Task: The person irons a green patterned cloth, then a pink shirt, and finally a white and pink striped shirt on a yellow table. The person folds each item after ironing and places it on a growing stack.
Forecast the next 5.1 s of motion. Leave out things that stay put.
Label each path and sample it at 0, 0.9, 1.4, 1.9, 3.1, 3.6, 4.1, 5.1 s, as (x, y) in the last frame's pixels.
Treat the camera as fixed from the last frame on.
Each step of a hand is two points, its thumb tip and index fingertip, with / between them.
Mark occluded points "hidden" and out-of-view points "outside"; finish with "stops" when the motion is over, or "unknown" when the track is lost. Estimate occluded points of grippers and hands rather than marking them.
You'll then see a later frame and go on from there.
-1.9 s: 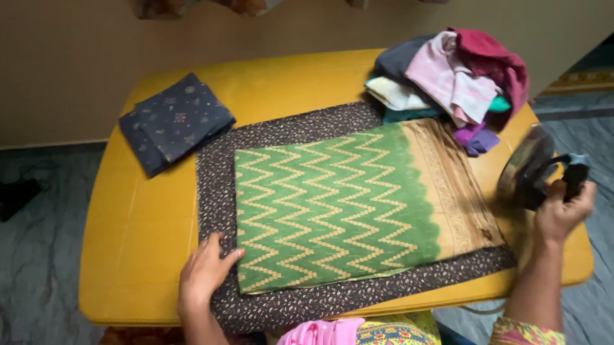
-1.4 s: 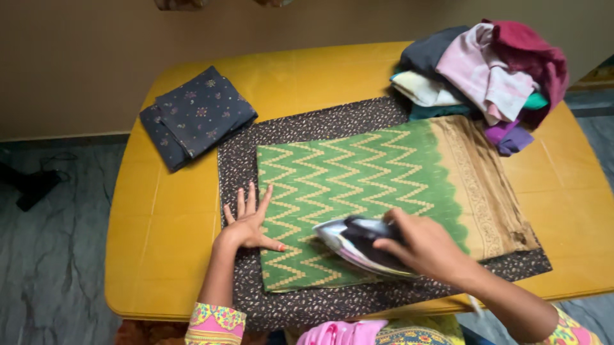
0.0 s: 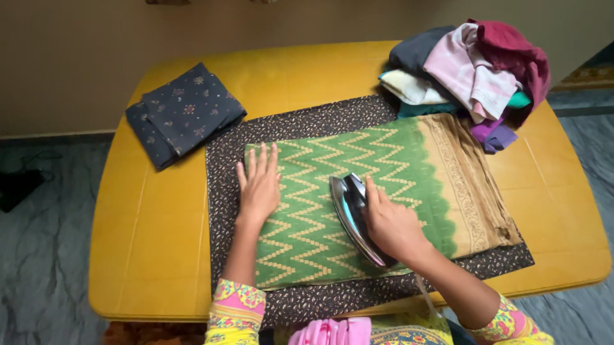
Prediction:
black and silver clothes iron: (360, 220) (328, 175) (385, 216) (349, 144) (397, 137) (456, 207) (450, 150) (494, 218)
left hand: (276, 174)/(273, 145) (291, 171)/(274, 149) stops
right hand: (367, 210)/(369, 173) (334, 161)/(334, 137) (396, 205)/(399, 176) (359, 131)/(362, 106) (411, 119)/(417, 100) (475, 194)/(486, 172) (469, 133)/(478, 115) (510, 205)/(531, 186)

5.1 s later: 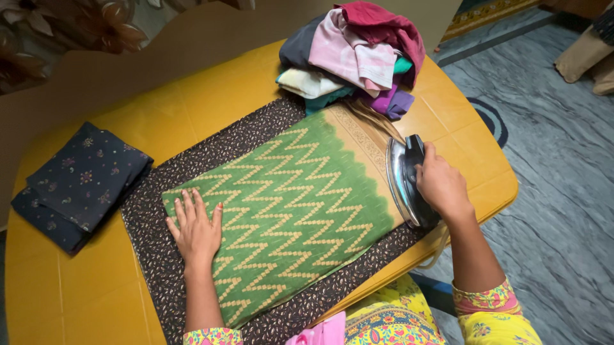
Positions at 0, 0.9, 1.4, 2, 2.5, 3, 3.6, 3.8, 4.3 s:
black and silver clothes iron: (411, 182) (409, 184) (308, 176) (284, 210) (244, 220) (235, 253) (338, 233) (339, 225) (258, 256)
left hand: (218, 205)/(193, 190) (220, 205)/(195, 189) (227, 210)/(205, 191) (206, 209)/(196, 190) (140, 220)/(165, 191) (119, 229)/(161, 192) (204, 210)/(181, 194) (201, 208)/(182, 195) (197, 210)/(184, 195)
right hand: (418, 167)/(429, 144) (415, 169)/(424, 144) (308, 164)/(305, 138) (276, 204)/(261, 182) (235, 212)/(225, 191) (228, 249)/(214, 241) (340, 223)/(338, 208) (339, 213)/(340, 197) (247, 248)/(255, 229)

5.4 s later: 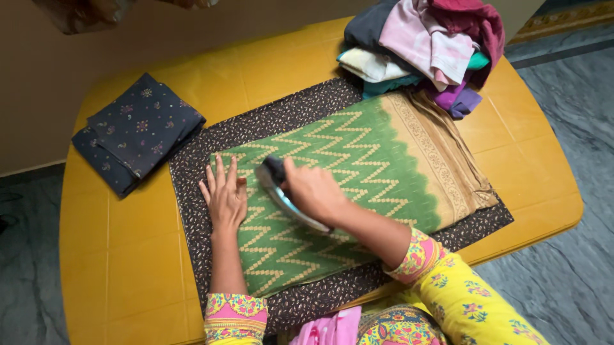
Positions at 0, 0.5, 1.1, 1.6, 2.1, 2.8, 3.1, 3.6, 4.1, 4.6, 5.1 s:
black and silver clothes iron: (288, 196) (393, 151) (330, 188) (368, 147) (460, 189) (425, 133) (458, 178) (354, 245) (402, 180) (359, 166) (408, 152)
left hand: (244, 178)/(235, 156) (249, 177)/(236, 156) (249, 176)/(236, 156) (251, 176)/(235, 157) (249, 174)/(235, 156) (249, 175)/(234, 157) (251, 172)/(238, 154) (252, 174)/(236, 155) (250, 177)/(235, 157) (243, 176)/(235, 159) (246, 191)/(220, 203)
right hand: (283, 183)/(294, 171) (391, 131)/(409, 121) (326, 176)/(340, 167) (371, 130)/(380, 119) (459, 172)/(480, 161) (427, 114)/(448, 101) (460, 160)/(481, 151) (355, 244)/(361, 229) (405, 162)/(415, 158) (346, 153)/(362, 142) (407, 133)/(425, 121)

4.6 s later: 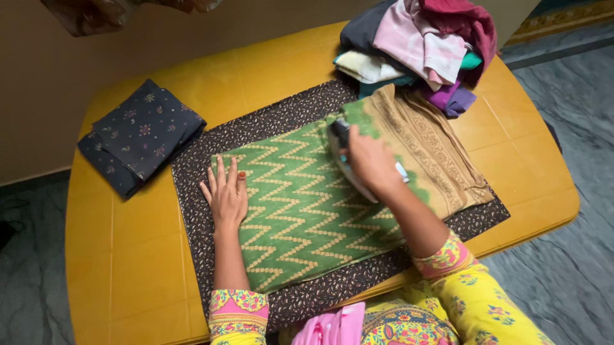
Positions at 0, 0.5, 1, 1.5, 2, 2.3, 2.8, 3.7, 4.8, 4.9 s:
black and silver clothes iron: (355, 162) (404, 149) (543, 102) (550, 125) (573, 139) (573, 139) (573, 139) (573, 139) (335, 244) (334, 245)
green zigzag cloth with gold border: (343, 189) (343, 189) (356, 193) (349, 185) (346, 187) (404, 202) (321, 169) (336, 196) stops
left hand: (243, 174)/(235, 158) (246, 189)/(221, 201) (242, 190)/(227, 195) (243, 188)/(227, 193) (249, 186)/(242, 182) (276, 294)/(288, 287) (194, 184)/(169, 153) (279, 311)/(279, 298) (259, 311)/(262, 296) (250, 314)/(253, 298)
right hand: (343, 150)/(358, 139) (403, 130)/(420, 118) (549, 106)/(567, 114) (541, 141)/(552, 143) (544, 176)/(595, 179) (453, 172)/(475, 120) (449, 98)/(447, 81) (533, 181)/(553, 190) (324, 245)/(326, 215) (318, 239)/(324, 218)

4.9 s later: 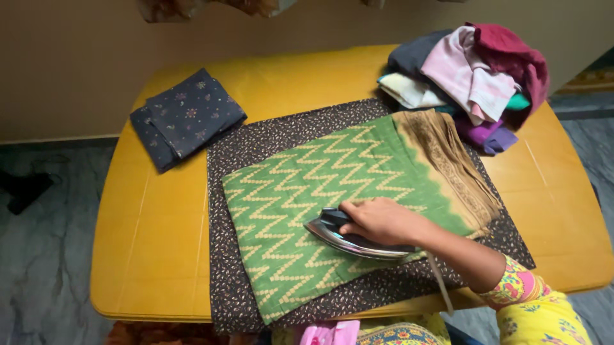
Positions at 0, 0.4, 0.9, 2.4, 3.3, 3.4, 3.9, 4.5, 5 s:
black and silver clothes iron: (357, 237) (281, 196) (316, 214) (317, 192) (339, 219) (322, 237) (425, 192) (374, 241) (510, 181)
green zigzag cloth with gold border: (359, 205) (359, 205) (359, 205) (359, 205) (359, 205) (359, 205) (359, 205) (359, 205) (371, 184)
left hand: (258, 291)/(263, 277) (251, 216)/(241, 198) (272, 233)/(238, 195) (255, 206)/(255, 183) (268, 230)/(259, 212) (268, 229)/(258, 211) (267, 230)/(256, 214) (271, 233)/(253, 212) (322, 210)/(311, 168)
right hand: (339, 231)/(347, 212) (262, 180)/(275, 168) (298, 213)/(299, 199) (296, 181)/(309, 170) (325, 205)/(336, 194) (301, 233)/(313, 213) (418, 173)/(437, 170) (363, 234)/(375, 220) (531, 176)/(537, 177)

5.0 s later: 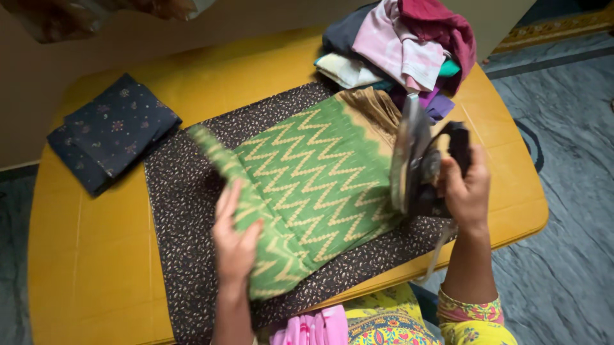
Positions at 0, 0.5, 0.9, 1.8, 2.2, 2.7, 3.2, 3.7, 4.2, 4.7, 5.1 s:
black and silver clothes iron: (424, 165) (458, 175) (396, 191) (282, 171) (310, 198) (300, 149) (314, 163) (290, 180) (270, 164) (340, 222) (292, 147)
green zigzag cloth with gold border: (307, 187) (348, 167) (339, 164) (342, 172) stops
left hand: (257, 223)/(239, 182) (372, 178)/(355, 148) (357, 284)/(345, 233) (303, 225)/(259, 164) (299, 225)/(260, 162) (301, 227)/(263, 162) (278, 185)/(257, 156) (243, 161)/(235, 142) (245, 166)/(230, 143) (291, 192)/(283, 162) (300, 193)/(282, 165)
right hand: (445, 156)/(451, 156) (480, 172)/(487, 173) (408, 181)/(415, 167) (275, 148)/(290, 142) (308, 187)/(314, 167) (296, 132)/(309, 121) (310, 150)/(319, 133) (282, 166)/(293, 150) (251, 134)/(269, 137) (333, 201)/(348, 195) (280, 122)/(296, 119)

